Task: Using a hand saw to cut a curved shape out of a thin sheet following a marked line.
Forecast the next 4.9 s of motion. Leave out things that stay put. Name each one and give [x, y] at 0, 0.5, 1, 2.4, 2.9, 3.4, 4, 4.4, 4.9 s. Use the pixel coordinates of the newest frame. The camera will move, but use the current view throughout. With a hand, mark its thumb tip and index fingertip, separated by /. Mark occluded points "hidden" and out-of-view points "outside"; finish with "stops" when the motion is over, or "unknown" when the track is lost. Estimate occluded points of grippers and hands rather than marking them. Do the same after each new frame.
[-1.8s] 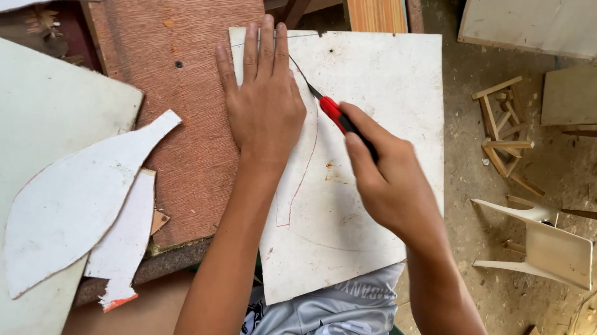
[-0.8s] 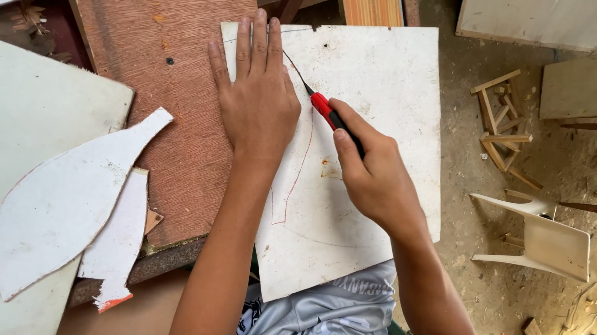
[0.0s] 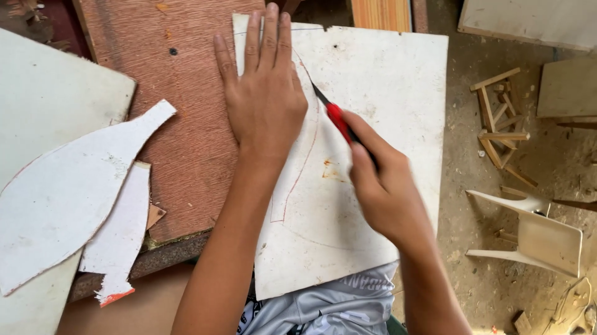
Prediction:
red and black handled hand saw: [333, 112] [377, 150] [355, 144] [488, 210] [534, 187] [574, 166] [398, 227] [393, 241] [390, 248]
white square sheet with marked outline: [342, 152] [345, 159] [341, 156] [352, 179] [376, 179] [359, 166] [361, 157] [363, 151] [361, 150]
left hand: [289, 68]/[284, 12] [292, 67]/[284, 12] [290, 64]/[283, 13] [286, 76]/[265, 24] [251, 66]/[229, 2] [316, 62]/[311, 15] [280, 41]/[267, 26] [275, 36]/[269, 28] [279, 42]/[283, 28]
right hand: [354, 148]/[337, 111] [415, 197]/[396, 150] [381, 189]/[364, 144] [540, 263]/[511, 220] unknown

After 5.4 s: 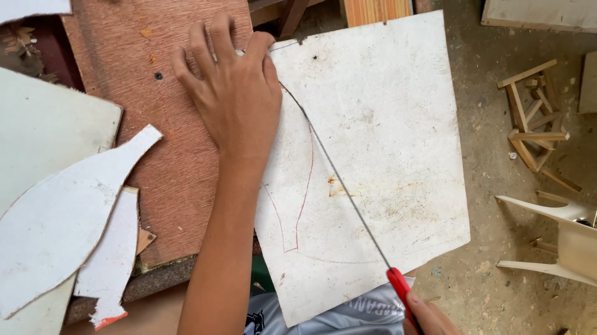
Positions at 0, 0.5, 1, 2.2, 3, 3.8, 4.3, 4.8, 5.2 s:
red and black handled hand saw: [394, 274] [394, 272] [393, 259] [432, 273] [403, 266] [349, 182] [316, 131] [355, 171] [381, 220]
white square sheet with marked outline: [355, 165] [354, 159] [357, 160] [359, 159] [360, 160] [364, 157] [363, 155] [358, 164] [360, 171]
left hand: [263, 55]/[265, 43] [260, 54]/[263, 44] [254, 49]/[253, 30] [269, 50]/[262, 42] [266, 47]/[259, 37] [269, 48]/[258, 30] [264, 44]/[248, 25] [227, 57]/[215, 4] [275, 42]/[250, 4]
right hand: [407, 311]/[409, 303] [405, 322]/[408, 288] [402, 300]/[410, 281] outside/[452, 282] [431, 323]/[407, 271] [361, 236]/[351, 180] [332, 167]/[316, 128] [383, 220]/[370, 167] [406, 285]/[391, 221]

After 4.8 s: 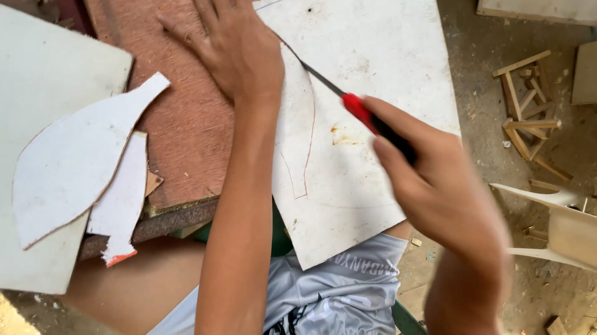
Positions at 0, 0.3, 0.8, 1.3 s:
red and black handled hand saw: [351, 101] [374, 146] [352, 119] [310, 72]
left hand: [234, 13]/outside outside outside unknown
right hand: [376, 143]/[365, 99] [395, 203]/[382, 147] [372, 169]/[361, 124] [326, 106]/[316, 70]

